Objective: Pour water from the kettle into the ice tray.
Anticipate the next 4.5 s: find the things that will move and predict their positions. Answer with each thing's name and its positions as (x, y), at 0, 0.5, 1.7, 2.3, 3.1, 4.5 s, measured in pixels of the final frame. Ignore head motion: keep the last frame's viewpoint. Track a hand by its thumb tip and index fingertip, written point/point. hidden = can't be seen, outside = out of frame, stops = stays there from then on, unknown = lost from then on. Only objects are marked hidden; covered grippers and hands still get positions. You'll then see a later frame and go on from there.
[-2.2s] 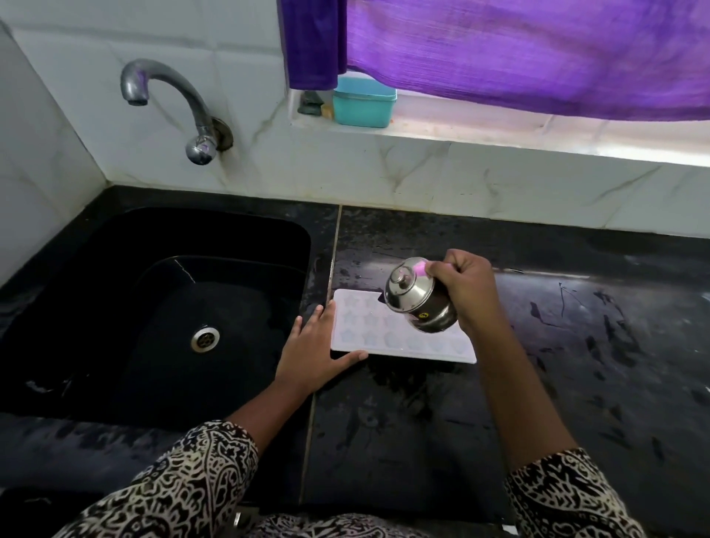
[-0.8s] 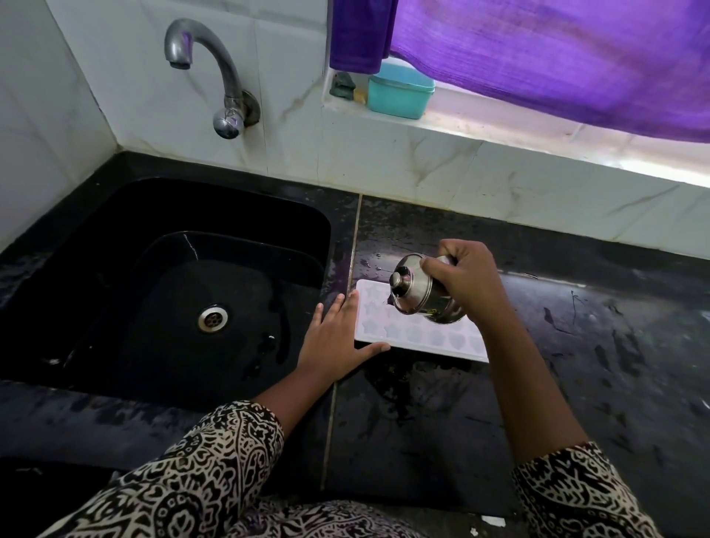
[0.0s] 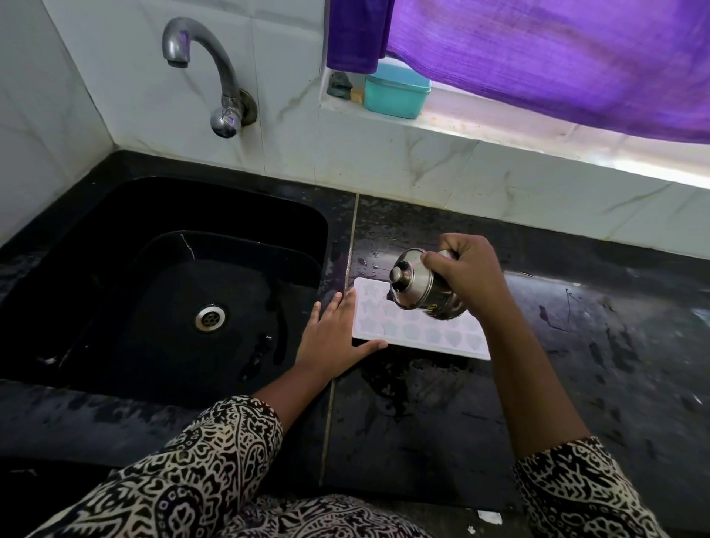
small steel kettle: (427, 284) (443, 291) (456, 297) (465, 302) (476, 315) (480, 309)
right hand: (426, 255)/(451, 265) (456, 261)/(479, 275) (465, 269)/(484, 284) (487, 277)/(507, 290) (495, 290)/(514, 304) (484, 280)/(514, 292)

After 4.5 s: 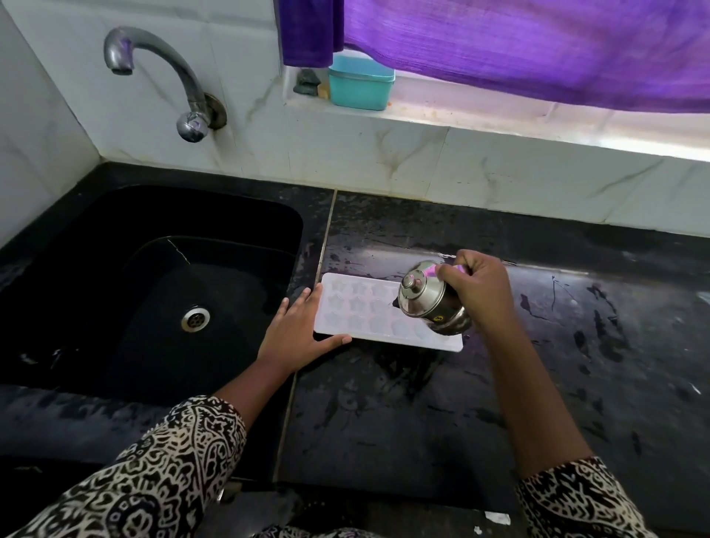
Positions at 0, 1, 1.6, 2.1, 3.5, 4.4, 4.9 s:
small steel kettle: (434, 298) (437, 297) (439, 297) (460, 311) (468, 299) (469, 295) (481, 300)
right hand: (438, 268)/(464, 279) (442, 265)/(468, 279) (449, 264)/(475, 277) (474, 281)/(493, 297) (475, 268)/(501, 286) (476, 262)/(503, 280) (504, 273)/(522, 286)

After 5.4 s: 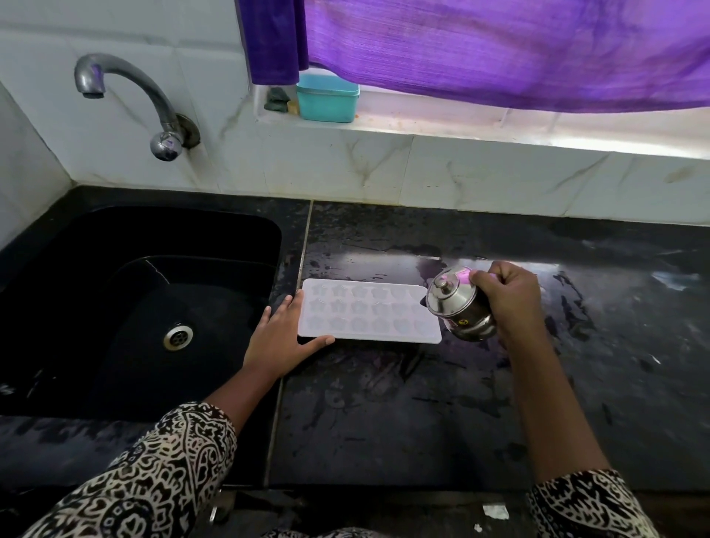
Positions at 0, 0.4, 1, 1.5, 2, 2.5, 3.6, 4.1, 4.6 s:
small steel kettle: (460, 304) (459, 298) (462, 293) (463, 292) (466, 290) (471, 298) (485, 303) (488, 299) (487, 295)
right hand: (471, 274)/(489, 285) (462, 267)/(485, 281) (466, 262)/(489, 275) (468, 261)/(489, 275) (472, 258)/(495, 271) (483, 267)/(503, 280) (496, 270)/(514, 284) (492, 266)/(511, 281) (492, 262)/(512, 278)

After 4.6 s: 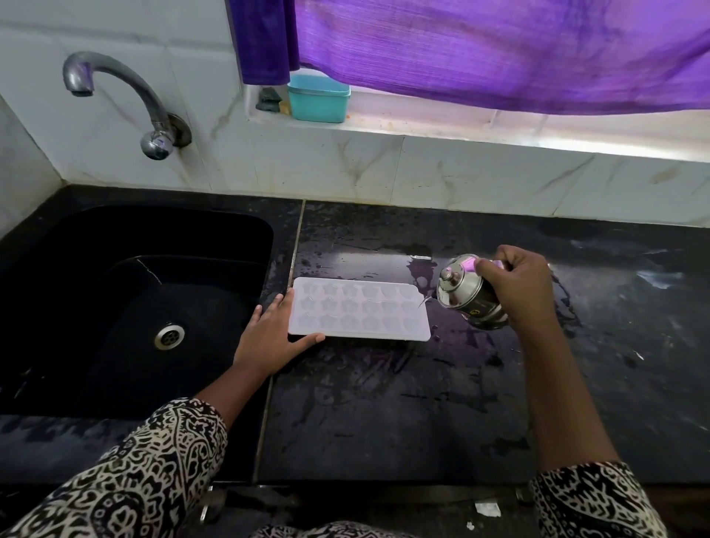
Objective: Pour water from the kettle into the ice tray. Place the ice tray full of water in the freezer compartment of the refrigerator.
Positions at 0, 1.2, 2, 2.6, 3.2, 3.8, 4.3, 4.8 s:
small steel kettle: (472, 292) (474, 294) (428, 269) (364, 243) (355, 248) stops
left hand: (322, 334)/(288, 286) (321, 334)/(288, 287) (322, 335)/(288, 286) (322, 333)/(288, 285) (322, 332)/(290, 286) (296, 302)/(285, 288) (291, 308)/(292, 296) (292, 311)/(292, 297)
right hand: (477, 259)/(497, 275) (483, 262)/(504, 277) (455, 244)/(462, 248) (384, 229)/(389, 231) (377, 237)/(381, 242) (443, 307)/(442, 303) (423, 314)/(426, 305) (423, 316)/(426, 305)

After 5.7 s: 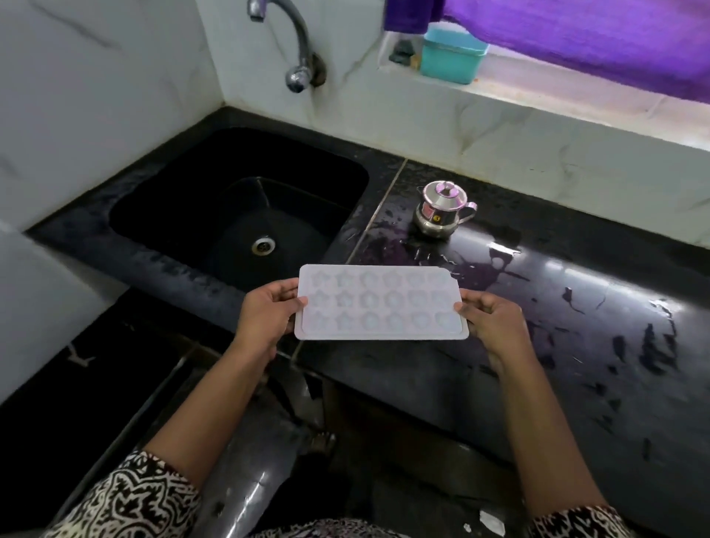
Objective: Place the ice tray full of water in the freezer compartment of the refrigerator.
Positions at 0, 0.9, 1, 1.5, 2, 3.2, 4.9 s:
white ice cube tray: (380, 303) outside outside outside hidden hidden hidden
left hand: (302, 301)/(304, 284) outside outside unknown
right hand: (456, 306)/(457, 293) (302, 467)/(289, 446) (278, 510)/(263, 490) outside unknown

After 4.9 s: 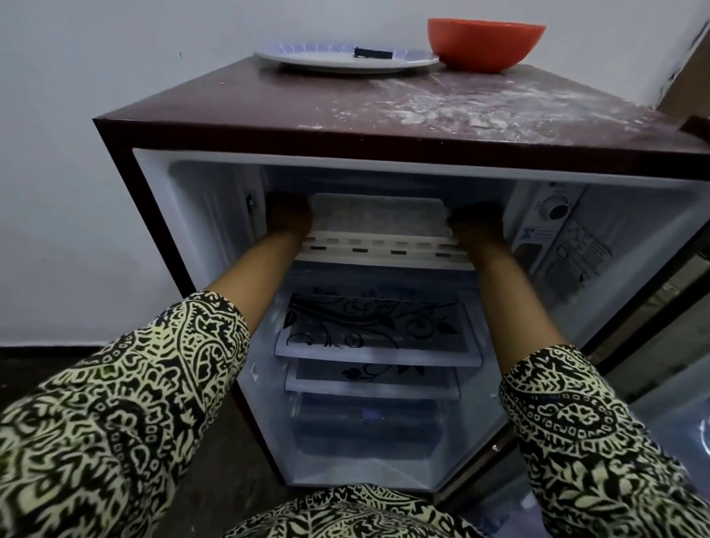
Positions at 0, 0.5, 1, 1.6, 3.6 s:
white ice cube tray: (379, 219) (384, 214) (388, 208) (384, 204) hidden

